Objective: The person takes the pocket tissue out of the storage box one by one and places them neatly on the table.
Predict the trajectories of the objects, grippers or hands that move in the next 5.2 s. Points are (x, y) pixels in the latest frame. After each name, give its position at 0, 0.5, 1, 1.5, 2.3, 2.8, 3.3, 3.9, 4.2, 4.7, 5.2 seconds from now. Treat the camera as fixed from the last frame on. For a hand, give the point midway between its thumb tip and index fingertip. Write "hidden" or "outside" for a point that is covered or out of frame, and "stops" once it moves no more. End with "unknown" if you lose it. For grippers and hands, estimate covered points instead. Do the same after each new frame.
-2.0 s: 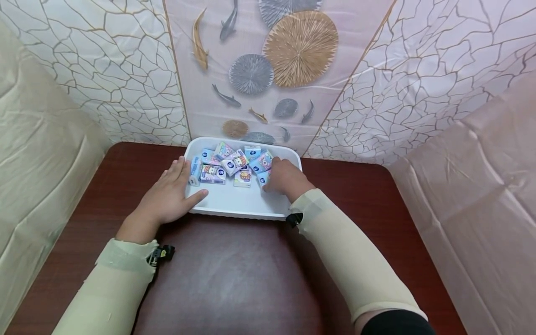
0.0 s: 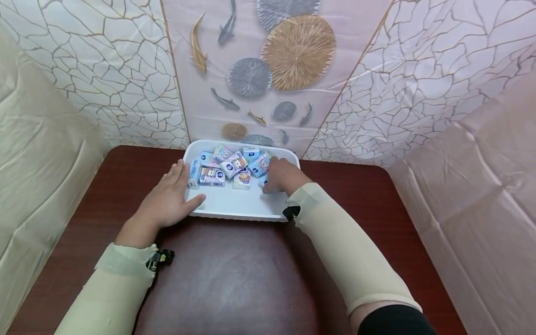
blue tissue pack with yellow cartoon: (264, 181) (265, 181) (269, 182) (274, 177) (289, 169) (301, 175) (307, 176) (307, 182) (306, 186) stops
right hand: (274, 175) (274, 176) (278, 177) (281, 178) (295, 170) (305, 174) (314, 174) (314, 181) (312, 183) (304, 183) (303, 183)

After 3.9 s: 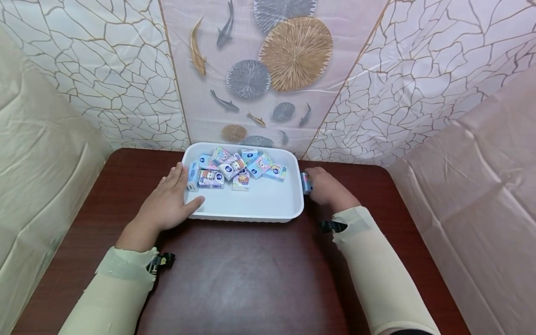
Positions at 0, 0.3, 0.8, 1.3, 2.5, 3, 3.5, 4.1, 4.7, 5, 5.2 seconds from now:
blue tissue pack with yellow cartoon: (307, 182) (306, 186) (305, 190) (306, 190) (308, 194) stops
right hand: (314, 181) (312, 183) (304, 183) (303, 183) (294, 166) (282, 165) (274, 165) (269, 166) (265, 166) stops

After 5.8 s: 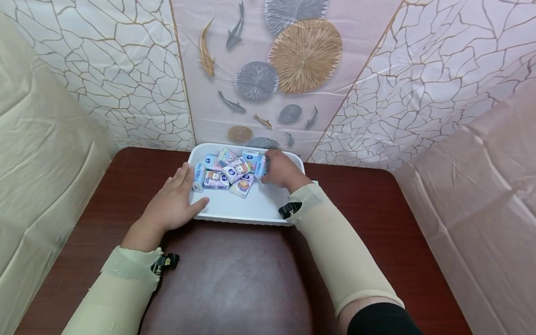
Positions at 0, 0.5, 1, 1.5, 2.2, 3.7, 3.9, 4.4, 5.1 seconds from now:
blue tissue pack with pink cartoon: (262, 167) (266, 161) (280, 159) (293, 163) (311, 172) (326, 186) stops
right hand: (269, 167) (272, 164) (285, 160) (297, 164) (315, 172) (330, 185) (329, 187) stops

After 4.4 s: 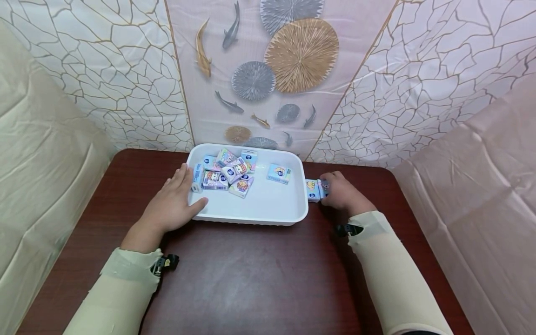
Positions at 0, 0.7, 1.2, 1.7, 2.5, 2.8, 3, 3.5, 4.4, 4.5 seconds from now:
right hand: (326, 188) (325, 185) (315, 171) (292, 173) (263, 171) (257, 170) (254, 170) (245, 170) stops

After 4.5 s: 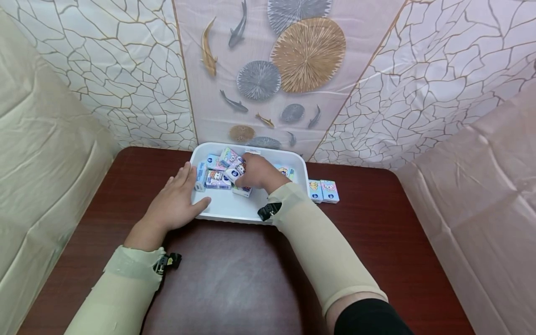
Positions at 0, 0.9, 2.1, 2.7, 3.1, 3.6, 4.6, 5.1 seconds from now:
purple and white tissue pack: (235, 170) (242, 169) (275, 168) (292, 175) (310, 179) (325, 181) (343, 186) (344, 189)
right hand: (245, 171) (248, 169) (282, 167) (300, 174) (316, 177) (325, 183) (350, 184) (350, 186)

